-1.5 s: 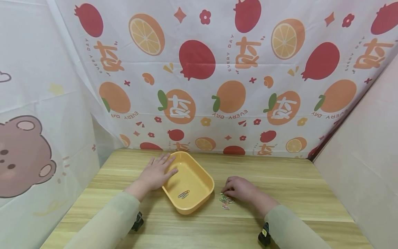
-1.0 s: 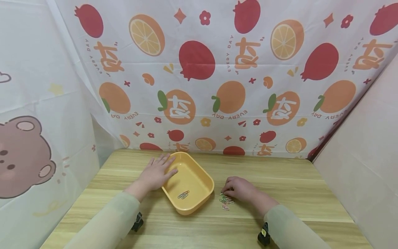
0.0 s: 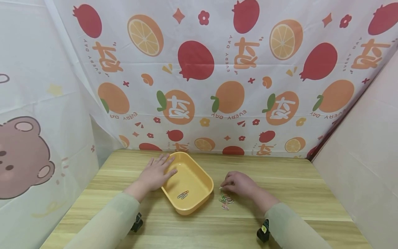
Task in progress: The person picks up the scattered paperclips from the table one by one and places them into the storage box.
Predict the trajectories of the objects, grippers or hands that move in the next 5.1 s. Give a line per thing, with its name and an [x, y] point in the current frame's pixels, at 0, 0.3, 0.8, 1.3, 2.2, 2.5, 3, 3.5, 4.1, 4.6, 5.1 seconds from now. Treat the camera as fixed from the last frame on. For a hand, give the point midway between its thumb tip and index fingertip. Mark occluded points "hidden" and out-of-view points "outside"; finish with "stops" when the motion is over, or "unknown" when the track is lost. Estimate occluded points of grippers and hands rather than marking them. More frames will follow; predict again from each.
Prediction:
pale yellow paperclip: [221, 187] [221, 186] [215, 181] [216, 178] [200, 177] [189, 181] [183, 186] [184, 190] [184, 191] [184, 190] hidden
right hand: [211, 189] [211, 187] [206, 182] [206, 178] [190, 178] [179, 182] [173, 189] stops

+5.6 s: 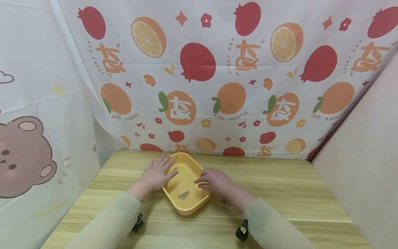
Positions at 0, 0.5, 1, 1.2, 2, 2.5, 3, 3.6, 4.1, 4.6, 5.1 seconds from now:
right hand: [186, 186] [206, 188] [220, 195] [220, 197] [220, 205] stops

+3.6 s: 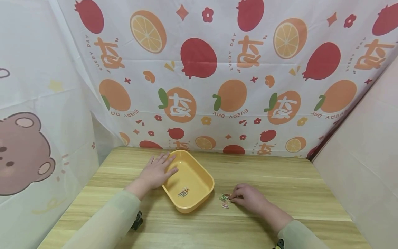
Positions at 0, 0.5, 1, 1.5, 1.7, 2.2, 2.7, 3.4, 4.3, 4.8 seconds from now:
light-colored paperclip: hidden hidden hidden hidden hidden [231, 198] [229, 193] [219, 184] [197, 181] [186, 185]
right hand: [220, 201] [223, 202] [223, 203] [222, 202] [222, 202] [223, 201] [221, 195] [210, 185] [186, 183] [175, 187]

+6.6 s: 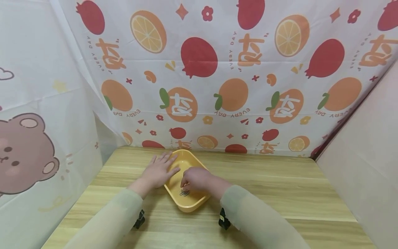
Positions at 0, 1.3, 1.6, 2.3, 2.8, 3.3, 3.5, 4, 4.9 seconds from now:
right hand: [172, 191] [214, 188] [222, 192] [220, 197] [219, 196] [221, 196] [221, 197] [222, 197] [224, 199]

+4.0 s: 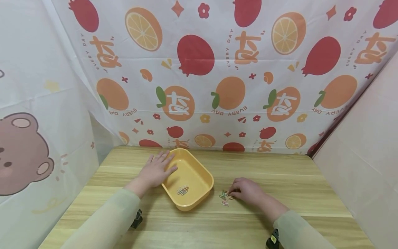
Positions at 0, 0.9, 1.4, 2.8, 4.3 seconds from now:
orange-red paperclip: hidden [231, 193] [230, 193] [225, 179] [196, 189]
right hand: [220, 195] [221, 197] [222, 198] [217, 181] [187, 191]

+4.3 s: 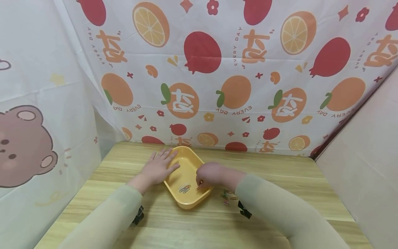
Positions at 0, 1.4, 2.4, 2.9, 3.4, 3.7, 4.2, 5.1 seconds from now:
right hand: [189, 189] [183, 186] [186, 176] [203, 177] [221, 188] [227, 194] [226, 199] [226, 201]

